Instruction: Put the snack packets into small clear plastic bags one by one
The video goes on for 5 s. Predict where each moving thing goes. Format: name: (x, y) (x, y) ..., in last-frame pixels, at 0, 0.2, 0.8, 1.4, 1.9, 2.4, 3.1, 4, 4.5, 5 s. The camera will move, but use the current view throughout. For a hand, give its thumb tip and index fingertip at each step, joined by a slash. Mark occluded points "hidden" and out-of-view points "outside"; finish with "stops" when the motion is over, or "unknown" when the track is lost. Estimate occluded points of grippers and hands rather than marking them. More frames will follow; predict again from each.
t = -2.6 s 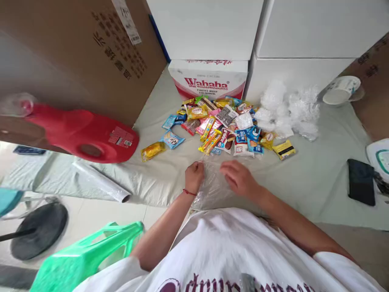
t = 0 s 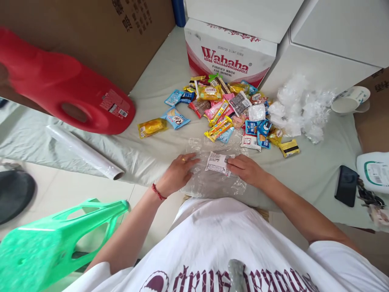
clear plastic wrap piece: (217, 174) (215, 172) (218, 165) (215, 154) (216, 154) (217, 155) (212, 163) (227, 164) (214, 162) (229, 159)
brown and white snack packet: (218, 163) (217, 159) (218, 158) (218, 158) (220, 158) (219, 159) (215, 164) (228, 164) (214, 162) (229, 159)
left hand: (191, 172)/(201, 160) (189, 172)/(199, 157) (195, 176)/(197, 179) (204, 169)/(211, 161) (216, 164)/(221, 158) (218, 165)/(221, 159) (199, 147)/(195, 146) (221, 164)/(223, 159) (208, 162)/(211, 153) (235, 173)/(240, 172)
right hand: (232, 167)/(224, 169) (230, 165)/(225, 167) (243, 166)/(241, 169) (224, 140)/(224, 128) (223, 143)/(222, 133) (225, 150)/(224, 154) (226, 173)/(225, 177) (239, 165)/(239, 159) (219, 154)/(216, 157) (242, 157)/(231, 159)

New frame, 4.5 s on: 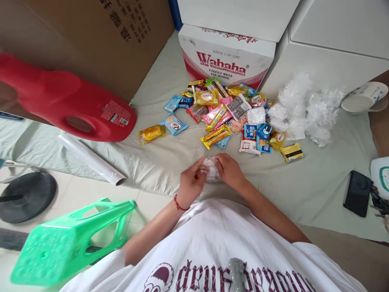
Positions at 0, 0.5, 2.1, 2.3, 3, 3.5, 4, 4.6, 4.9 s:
clear plastic wrap piece: (211, 169) (225, 167) (350, 110) stops
brown and white snack packet: (211, 169) (225, 167) (350, 110) stops
clear plastic wrap piece: hidden hidden (320, 130) (317, 127) (255, 161) (251, 159) (244, 159) (237, 154) (232, 156)
left hand: (203, 169)/(207, 160) (231, 181)/(236, 179) (194, 177)/(194, 174) (193, 177)/(194, 175) (252, 163)/(249, 163) (230, 154)/(227, 161) (220, 153)/(216, 157) (221, 153)/(216, 155) (219, 149)/(215, 154)
right hand: (215, 160)/(213, 163) (237, 165)/(226, 166) (340, 119)/(340, 118) (321, 125)/(320, 129) (267, 155)/(265, 161) (267, 157)/(265, 166) (262, 166)/(257, 171) (268, 174)/(264, 171) (240, 161)/(241, 159)

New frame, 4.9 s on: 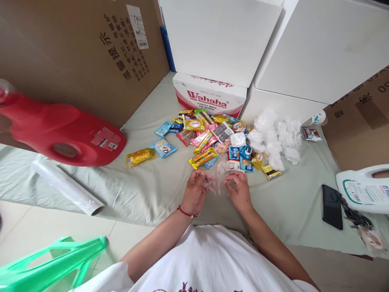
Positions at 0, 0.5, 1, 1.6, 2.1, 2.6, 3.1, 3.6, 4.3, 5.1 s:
clear plastic wrap piece: (219, 177) (206, 188) (215, 180) (210, 177) (208, 188) (213, 186) (211, 185) (202, 191) (214, 196) (211, 196)
white and red snack packet: (234, 165) (234, 165) (234, 165) (234, 165) (234, 165) (234, 165) (234, 165) (234, 165) (234, 170) (203, 186)
left hand: (206, 171)/(203, 175) (191, 166)/(191, 172) (201, 181)/(196, 184) (189, 178)/(190, 184) (179, 172)/(183, 180) (186, 171)/(192, 178) (182, 169)/(173, 163) (203, 183)/(206, 180) (199, 185)/(203, 175) (187, 189)/(189, 174)
right hand: (226, 181)/(227, 179) (209, 185)/(211, 184) (235, 165)/(239, 167) (227, 172)/(227, 175) (244, 171)/(248, 177) (221, 212)/(218, 197) (207, 221)/(196, 200) (209, 204)/(200, 202) (234, 176)/(233, 164) (246, 170)/(250, 163)

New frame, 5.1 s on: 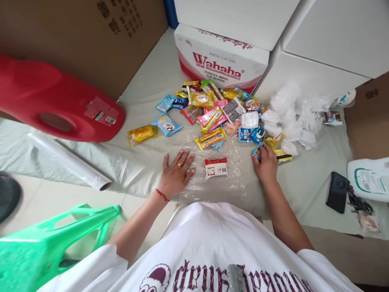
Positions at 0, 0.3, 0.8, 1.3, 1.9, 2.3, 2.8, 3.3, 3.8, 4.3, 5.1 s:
clear plastic wrap piece: (216, 177) (216, 177) (216, 177) (216, 177) (216, 177) (216, 177) (216, 177) (214, 178) (211, 166) (213, 164) (208, 165)
blue snack packet: (258, 152) (260, 157) (217, 169) (219, 173) (216, 171) (215, 173) (211, 171) stops
left hand: (193, 170)/(195, 156) (186, 173)/(187, 158) (187, 174)/(188, 158) (192, 179)/(188, 159) (193, 182)/(189, 160) (192, 182)/(189, 160) (193, 182)/(188, 160) (182, 204)/(190, 194) (184, 167)/(186, 169) (189, 186)/(200, 181) (211, 174)/(215, 171)
right hand: (254, 154)/(259, 146) (266, 153)/(262, 156) (216, 178)/(211, 160) (220, 183)/(212, 158) (213, 183)/(212, 158) (217, 182)/(211, 162) (214, 180)/(207, 160) (232, 207)/(227, 194) (233, 166)/(230, 168) (237, 150)/(233, 141) (215, 169)/(208, 167)

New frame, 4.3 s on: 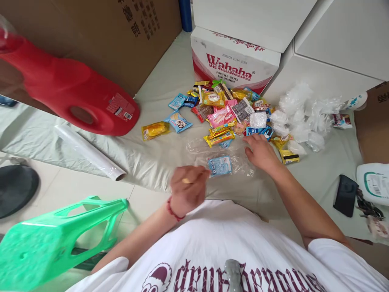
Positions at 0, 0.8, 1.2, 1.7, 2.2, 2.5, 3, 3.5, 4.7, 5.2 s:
clear plastic wrap piece: (220, 161) (215, 162) (218, 166) (218, 166) (218, 168) (217, 166) (232, 166) (220, 163) (327, 152) (344, 120)
white and red snack packet: hidden hidden hidden hidden hidden hidden hidden hidden (331, 152) (346, 121)
blue snack packet: (219, 165) (221, 166) (219, 166) (217, 166) (217, 167) (217, 165) (227, 167) (221, 163) (323, 150) (340, 119)
left hand: (201, 177)/(213, 173) (219, 170)/(222, 168) (189, 165)/(196, 163) (196, 181)/(198, 183) (202, 171)/(199, 166) (205, 169)/(199, 172) (223, 170)/(225, 165) (222, 171)/(224, 170) (212, 176)/(217, 173) unknown
right hand: (245, 147)/(242, 139) (224, 165)/(217, 163) (224, 177)/(214, 177) (225, 177)/(213, 178) (221, 180)/(216, 174) (219, 173)/(209, 165) (244, 161)/(246, 154) (225, 164)/(223, 168) (328, 157)/(331, 155) (357, 118)/(350, 120)

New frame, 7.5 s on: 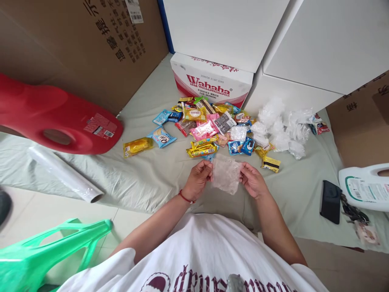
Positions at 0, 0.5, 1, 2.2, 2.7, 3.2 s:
clear plastic wrap piece: (226, 174) (222, 168) (224, 163) (225, 176) (219, 185) (219, 187)
left hand: (214, 164)/(212, 168) (225, 166)/(219, 173) (221, 175)/(220, 177) (203, 162)/(210, 158) (198, 164)/(205, 155) (194, 173)/(203, 163)
right hand: (240, 166)/(240, 170) (235, 176)/(233, 178) (230, 167)/(230, 166) (214, 183)/(210, 180) (228, 177)/(225, 180) (215, 163)/(214, 162)

